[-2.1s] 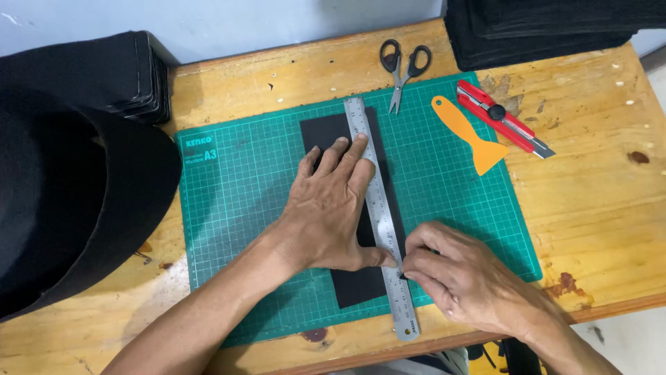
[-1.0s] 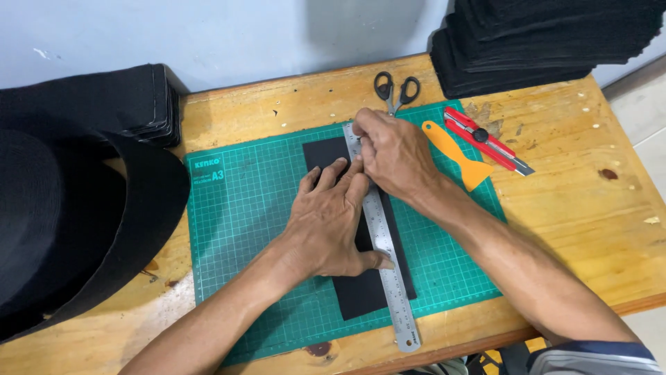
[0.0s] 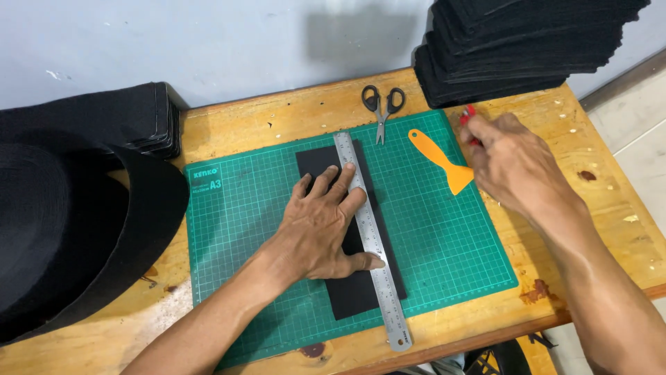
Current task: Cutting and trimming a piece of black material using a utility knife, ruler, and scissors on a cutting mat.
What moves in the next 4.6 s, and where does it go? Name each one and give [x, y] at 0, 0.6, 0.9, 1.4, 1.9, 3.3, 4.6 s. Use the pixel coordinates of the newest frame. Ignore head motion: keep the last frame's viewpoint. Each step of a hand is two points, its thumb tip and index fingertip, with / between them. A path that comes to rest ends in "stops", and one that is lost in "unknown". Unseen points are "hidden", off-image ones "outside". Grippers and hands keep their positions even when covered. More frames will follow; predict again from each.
red utility knife: [471, 125] [455, 223] [462, 227] [491, 202] [422, 194] [370, 180] [359, 186]
right hand: [473, 149]/[464, 139] [473, 221]/[437, 195] [492, 214]/[471, 216] [489, 237]/[487, 201] [426, 197]/[415, 180] [368, 188]/[361, 152] [368, 203]/[361, 165]

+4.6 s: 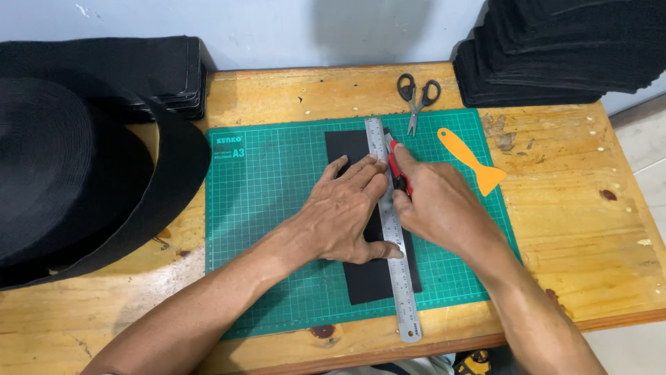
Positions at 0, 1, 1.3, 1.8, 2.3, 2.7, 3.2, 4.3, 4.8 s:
red utility knife: [399, 174] [401, 204] [405, 215] [410, 240] [417, 271] [421, 293] [425, 317] [460, 348] [413, 173]
right hand: [402, 193]/[398, 154] [399, 228]/[400, 180] [401, 240]/[402, 190] [405, 267]/[407, 207] [411, 298]/[411, 235] [413, 320]/[414, 254] [424, 349]/[419, 277] outside/[455, 302] [408, 190]/[416, 140]

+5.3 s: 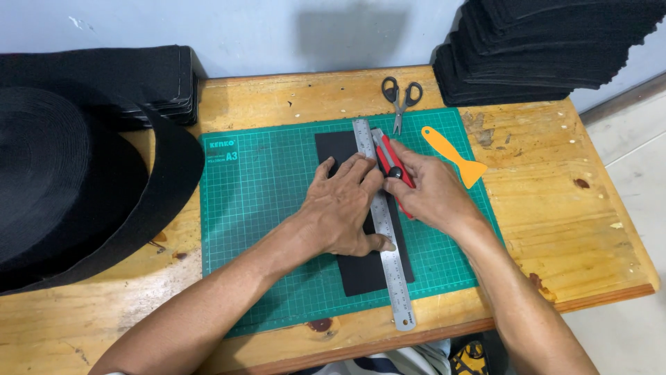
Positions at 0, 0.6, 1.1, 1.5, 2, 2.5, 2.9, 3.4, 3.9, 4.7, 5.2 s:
red utility knife: [392, 169] [384, 167] [387, 182] [390, 200] [399, 225] [409, 265] [418, 297] [430, 335] [446, 240] [388, 169] [387, 181]
right hand: [390, 180]/[393, 142] [389, 184]/[378, 148] [393, 198]/[385, 164] [392, 219]/[387, 181] [399, 249]/[394, 204] [407, 290]/[401, 232] [414, 324]/[410, 260] [433, 374]/[422, 299] [438, 270]/[448, 205] [389, 183]/[390, 144] [389, 198]/[382, 160]

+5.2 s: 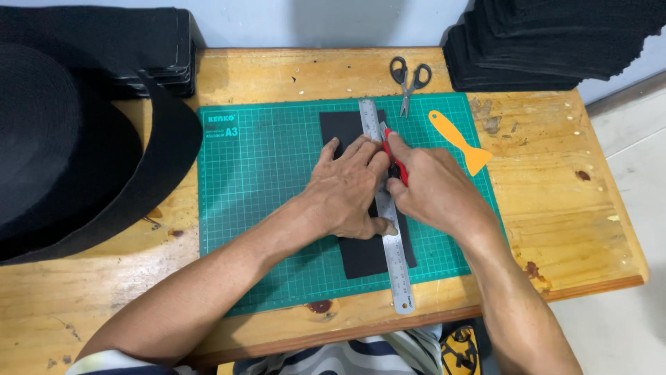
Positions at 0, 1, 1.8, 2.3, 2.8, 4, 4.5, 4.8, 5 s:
red utility knife: [395, 162] [414, 249] [439, 331] [478, 194] [487, 203] stops
black rectangular sheet: [371, 208] [371, 208] [371, 208] [371, 208] [371, 208] [371, 208] [371, 208] [353, 195] [352, 194]
thin black strip: hidden hidden [397, 199] [397, 199] [398, 190] [567, 149] hidden hidden hidden
left hand: [391, 228]/[384, 170] [393, 236]/[382, 170] [392, 237]/[384, 170] [392, 234]/[382, 168] [392, 235]/[380, 168] [392, 236]/[382, 163] [401, 227]/[374, 179] [352, 166]/[323, 126] [351, 162]/[330, 100]
right hand: [396, 180]/[391, 141] [407, 276]/[406, 216] [438, 363]/[431, 292] [478, 210]/[486, 180] [422, 256]/[416, 242] [608, 180]/[594, 175] unknown

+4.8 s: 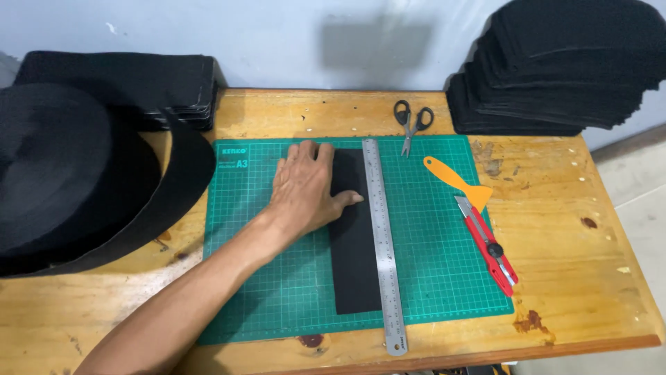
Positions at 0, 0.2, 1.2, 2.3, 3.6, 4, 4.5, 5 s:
steel ruler: [383, 244] [383, 244] [418, 188] stops
black rectangular sheet: [353, 229] [351, 228] [323, 206] [315, 177] [346, 183] [343, 203] [344, 208] [346, 219]
orange plastic scraper: [459, 182] [459, 182] [459, 182] [450, 177] [442, 175] [440, 176] [441, 179] [445, 154]
left hand: [354, 201]/[329, 163] [353, 198]/[336, 139] [305, 168]/[294, 138] [296, 142]/[279, 127] [316, 215]/[335, 200] [327, 242]/[330, 211] [327, 222]/[330, 178] [330, 237]/[332, 189]

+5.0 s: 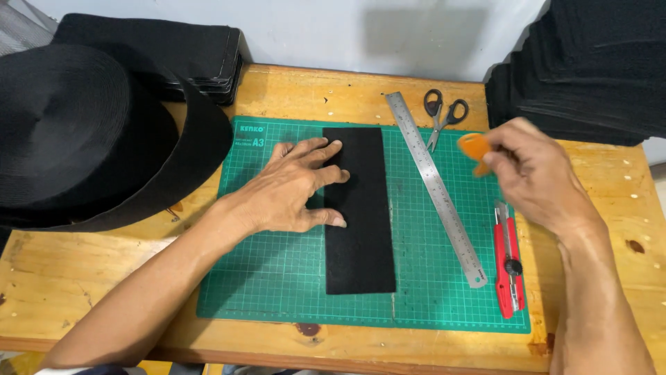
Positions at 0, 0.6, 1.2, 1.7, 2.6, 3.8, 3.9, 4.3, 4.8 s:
black rectangular sheet: [359, 209] [354, 216] [346, 209] [347, 208] [347, 207] [350, 205] [351, 198] [349, 210] [353, 204]
orange plastic scraper: [477, 150] [493, 177] [393, 235] [384, 219] [367, 221] [353, 224] [348, 212] [322, 125] [339, 227]
left hand: [341, 226]/[349, 176] [348, 246]/[343, 219] [348, 287]/[350, 251] [345, 289]/[351, 260] [337, 276]/[349, 258] [325, 302]/[348, 259] [320, 312]/[348, 263] [334, 289]/[350, 257] [318, 319]/[342, 262]
right hand: [491, 156]/[484, 162] [482, 174]/[482, 175] [381, 255]/[385, 224] [379, 241]/[384, 216] [374, 244]/[365, 223] [354, 247]/[352, 222] [352, 232]/[348, 210] [335, 135]/[337, 146] [346, 253]/[339, 228]

